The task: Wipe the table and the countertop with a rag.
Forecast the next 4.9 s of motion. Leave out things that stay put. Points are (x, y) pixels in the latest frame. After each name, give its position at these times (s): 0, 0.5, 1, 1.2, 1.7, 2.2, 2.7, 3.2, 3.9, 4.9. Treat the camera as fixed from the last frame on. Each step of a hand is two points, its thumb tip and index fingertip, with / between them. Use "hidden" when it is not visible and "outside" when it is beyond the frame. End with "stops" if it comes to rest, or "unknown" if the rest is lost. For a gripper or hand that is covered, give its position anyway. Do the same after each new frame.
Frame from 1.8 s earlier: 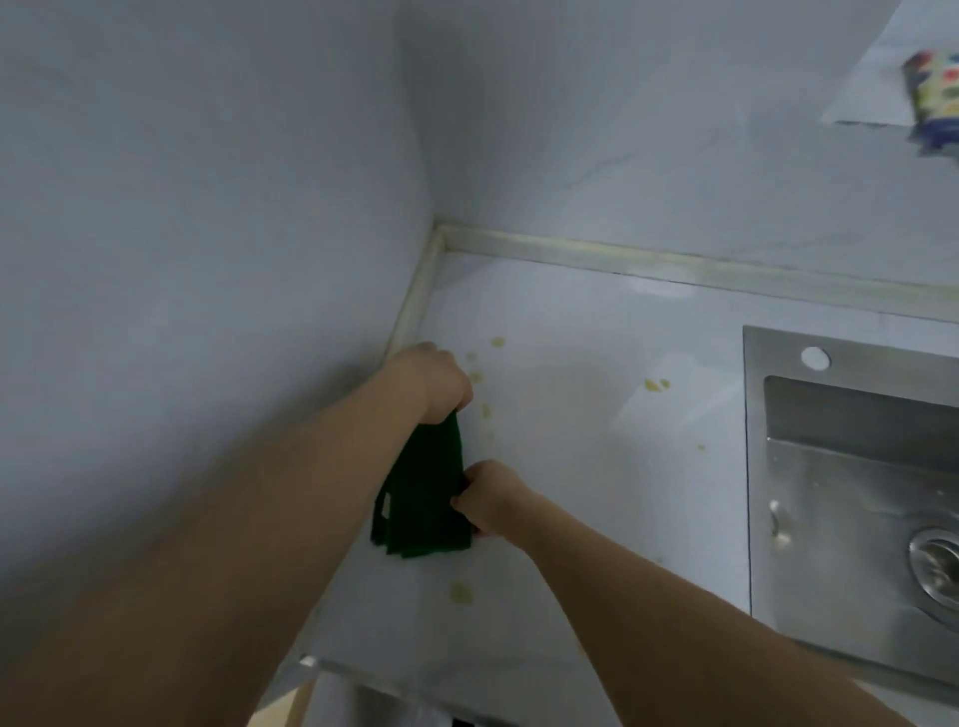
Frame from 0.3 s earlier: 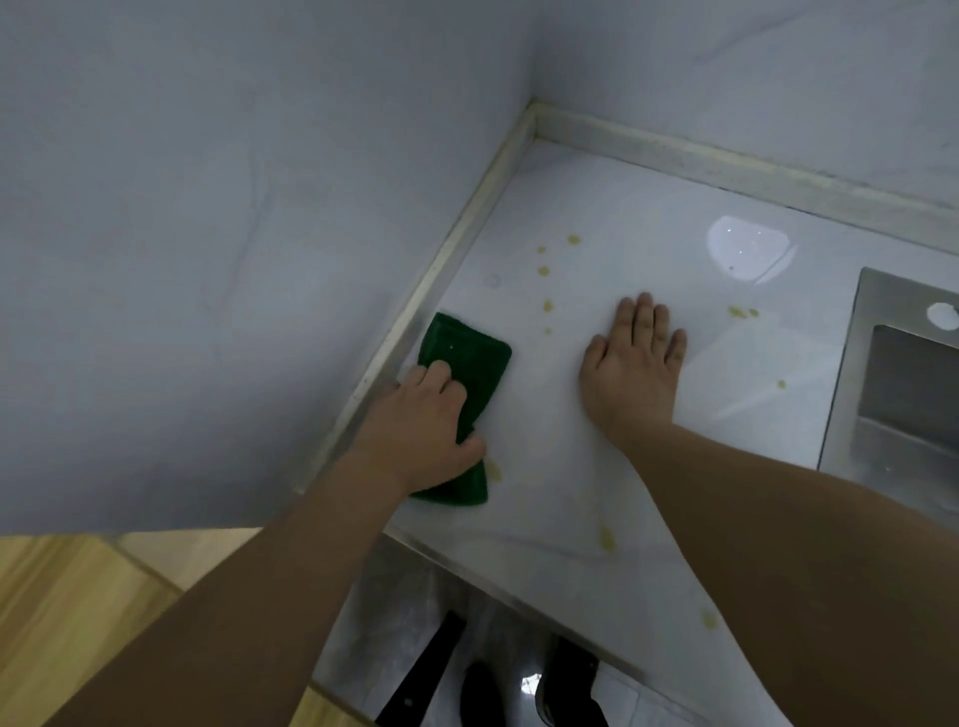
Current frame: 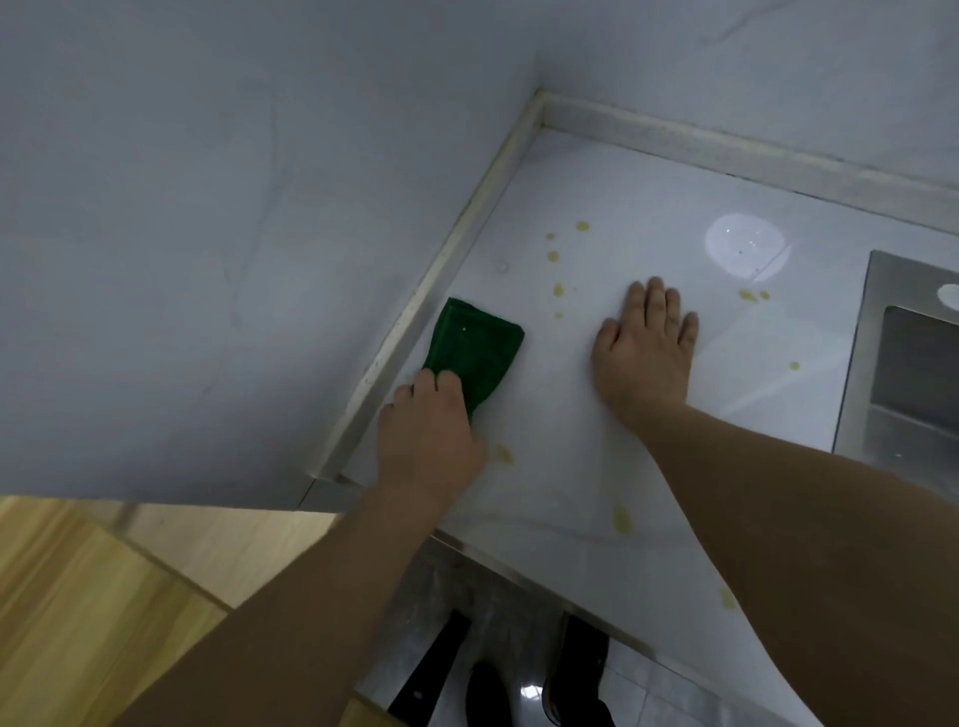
green rag: (454, 387) (420, 422) (418, 410) (432, 382) (464, 324) (503, 253) (547, 176) (547, 175) (558, 189) (526, 275)
left hand: (468, 414)/(449, 390) (474, 447)/(469, 401) (470, 421)/(469, 367) (479, 395)/(479, 341) (511, 331)/(507, 280) (553, 254)/(544, 209) (591, 171)/(587, 133) (594, 165)/(592, 124) (604, 177)/(604, 142) (583, 267)/(575, 219)
right hand: (615, 321)/(646, 282) (613, 321)/(642, 283) (611, 320)/(641, 281) (612, 321)/(641, 283) (629, 254)/(647, 235) (639, 231)/(664, 198) (649, 222)/(668, 187) (651, 220)/(670, 184) (651, 221)/(670, 187) (631, 272)/(668, 222)

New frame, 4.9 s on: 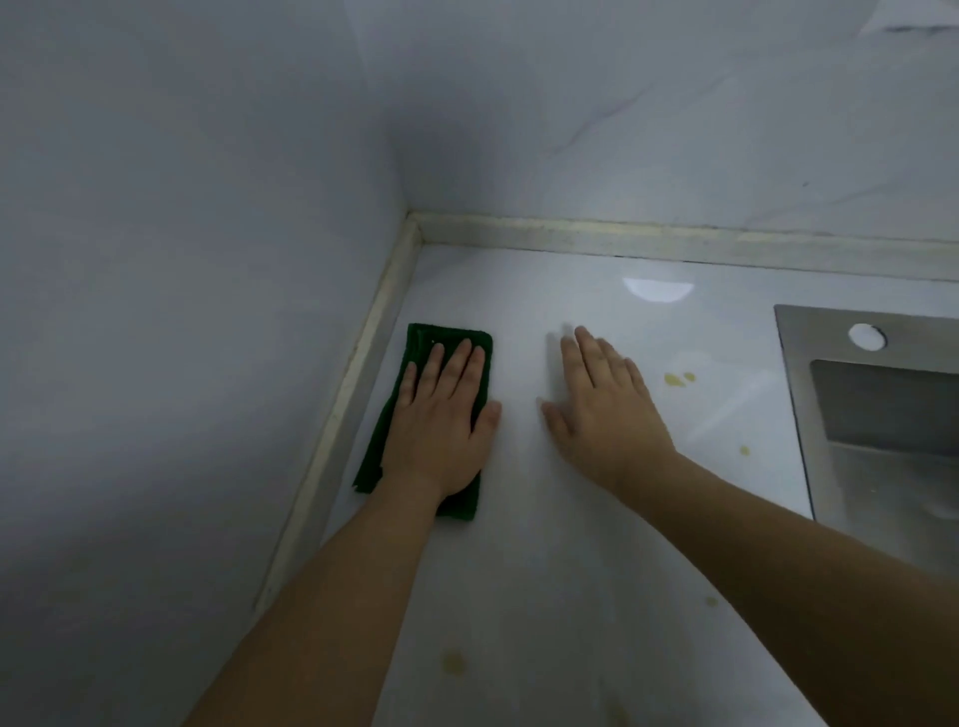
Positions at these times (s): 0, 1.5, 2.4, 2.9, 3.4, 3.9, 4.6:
green rag: (433, 418) (387, 625) (402, 677) (429, 573) (447, 468) (457, 411) (469, 318)
left hand: (493, 398)/(473, 343) (462, 611)/(440, 524) (493, 660)/(458, 562) (507, 557)/(475, 473) (518, 451)/(491, 385) (524, 394)/(494, 336) (533, 301)/(504, 258)
right hand: (546, 393)/(570, 330) (568, 445)/(578, 398) (569, 449)/(577, 402) (569, 451)/(578, 401) (569, 445)/(577, 404) (637, 331)/(653, 294) (631, 308)/(654, 279)

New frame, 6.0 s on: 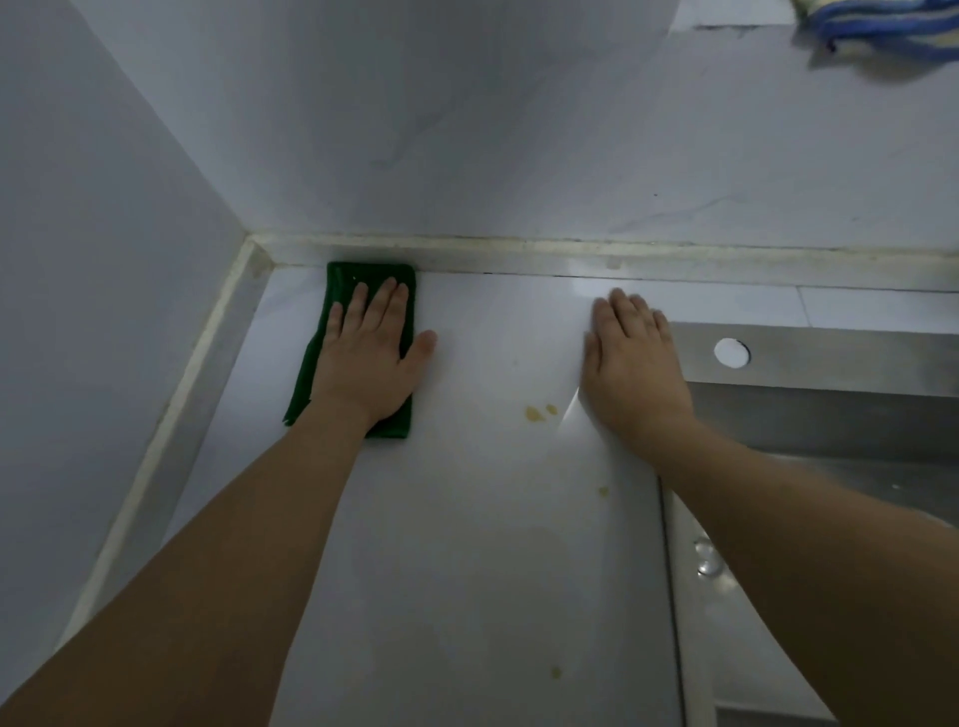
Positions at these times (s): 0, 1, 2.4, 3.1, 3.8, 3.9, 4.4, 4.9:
green rag: (358, 348) (342, 477) outside (323, 676) (364, 414) (365, 390) (377, 339) (416, 351)
left hand: (426, 333)/(398, 283) (420, 461)/(384, 387) outside/(359, 687) (425, 655)/(385, 541) (442, 396)/(407, 332) (440, 372)/(406, 312) (455, 323)/(413, 273) (487, 334)/(454, 285)
right hand: (594, 333)/(604, 298) (656, 562)/(677, 492) (652, 571)/(684, 508) (659, 543)/(675, 513) (631, 404)/(645, 358) stops

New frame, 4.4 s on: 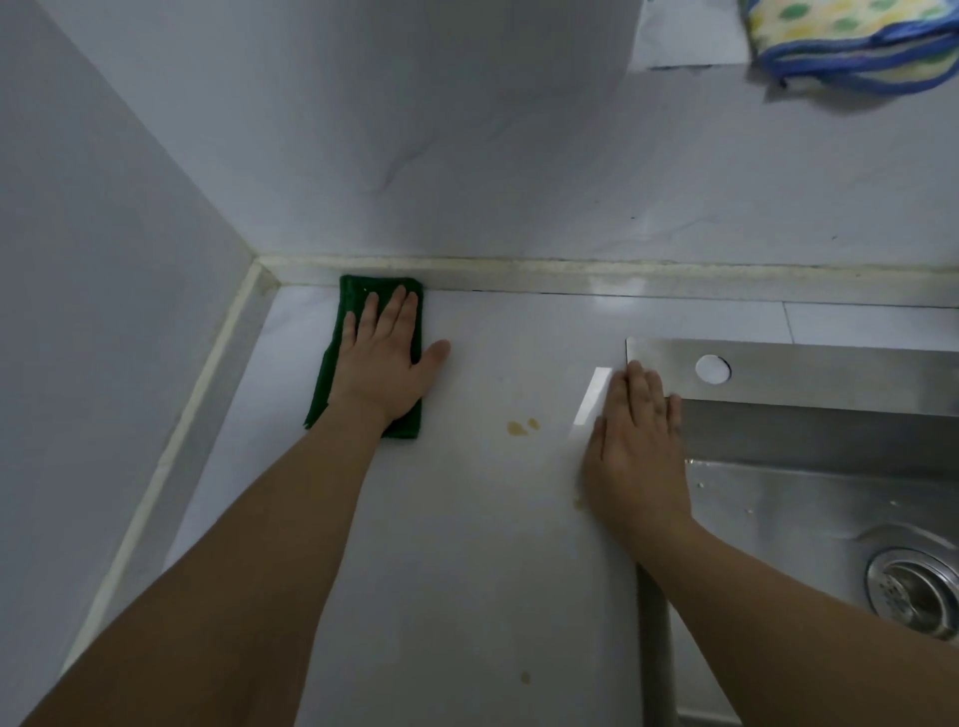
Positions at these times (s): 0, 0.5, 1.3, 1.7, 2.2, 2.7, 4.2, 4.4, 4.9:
green rag: (370, 354) (406, 364) (376, 479) (382, 466) (347, 646) outside (364, 711) (366, 662) (381, 555)
left hand: (442, 339)/(406, 290) (472, 349)/(444, 302) (449, 466)/(419, 397) (453, 458)/(424, 388) (429, 640)/(400, 540) outside/(378, 646) (456, 702)/(419, 584) (455, 652)/(419, 546) (464, 541)/(428, 455)
right hand: (608, 417)/(623, 370) (611, 418)/(624, 369) (616, 440)/(640, 390) (609, 563)/(653, 511) (607, 563)/(653, 507) (607, 576)/(652, 521) (603, 576)/(652, 521) (618, 561)/(644, 520) (603, 462)/(638, 410)

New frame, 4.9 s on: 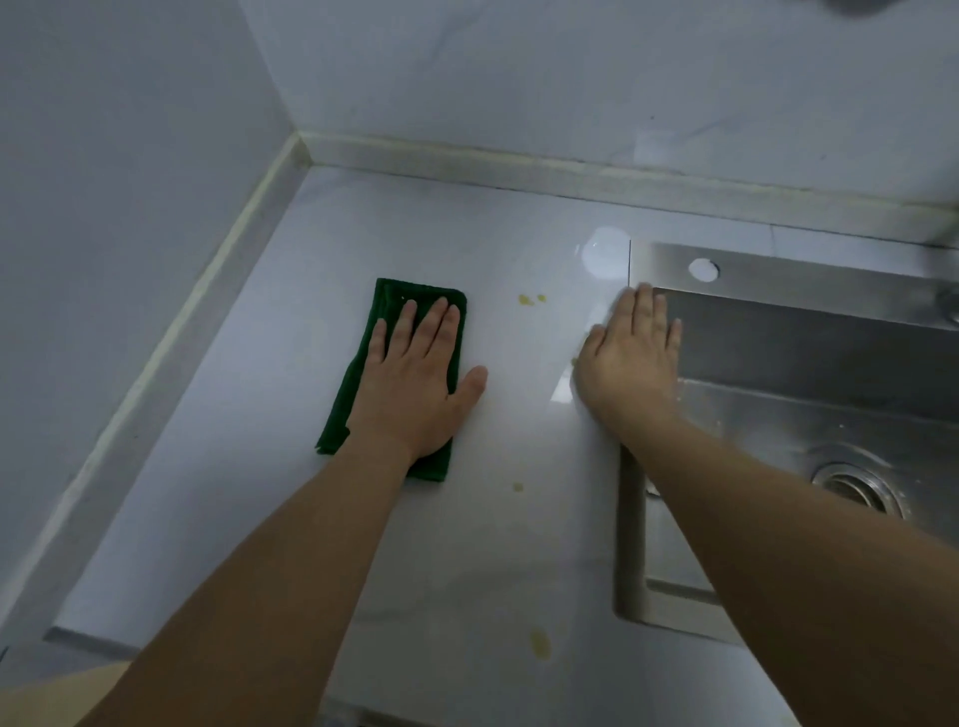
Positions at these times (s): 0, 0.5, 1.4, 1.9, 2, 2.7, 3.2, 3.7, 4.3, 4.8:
green rag: (400, 376) (430, 282) (464, 241) (458, 284) (455, 297) (443, 418) (420, 579) (440, 601) (457, 515) (468, 412)
left hand: (477, 366)/(449, 301) (500, 265)/(472, 219) (532, 228)/(504, 186) (525, 272)/(502, 226) (525, 286)/(500, 238) (524, 411)/(493, 342) (510, 572)/(481, 476) (541, 595)/(501, 492) (549, 506)/(513, 417) (550, 399)/(520, 329)
right hand: (603, 327)/(637, 288) (605, 323)/(635, 287) (606, 321)/(637, 281) (606, 323)/(639, 282) (604, 320)/(637, 280) (606, 411)/(637, 363) (621, 416)/(642, 370) (625, 423)/(647, 373) (620, 424)/(642, 373) (638, 326)/(655, 290)

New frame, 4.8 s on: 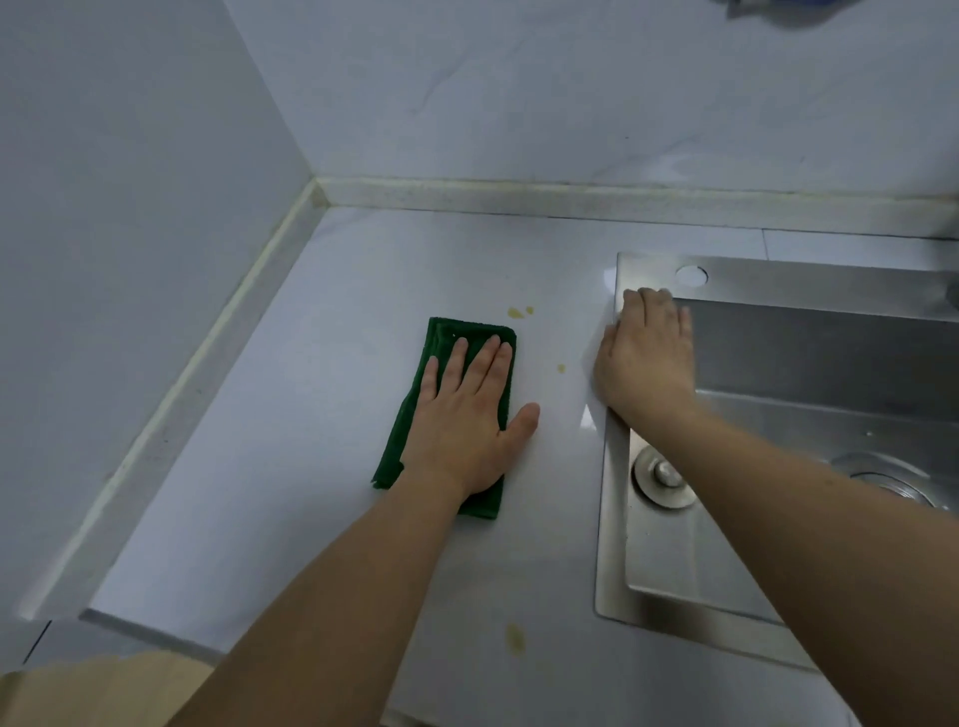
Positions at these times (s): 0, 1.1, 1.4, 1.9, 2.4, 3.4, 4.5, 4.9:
green rag: (453, 414) (481, 261) (490, 264) (507, 271) (496, 389) (491, 416) (471, 619) (481, 590)
left hand: (529, 399)/(502, 335) (540, 246)/(521, 208) (545, 251)/(529, 211) (556, 258)/(547, 220) (558, 374)/(542, 323) (554, 413)/(538, 353) (561, 613)/(519, 511) (561, 572)/(528, 480)
right hand: (618, 329)/(636, 295) (615, 295)/(635, 256) (616, 295)/(634, 257) (621, 294)/(634, 259) (622, 296)/(635, 262) (627, 520)/(625, 516) (627, 522)/(616, 496) (629, 520)/(614, 498)

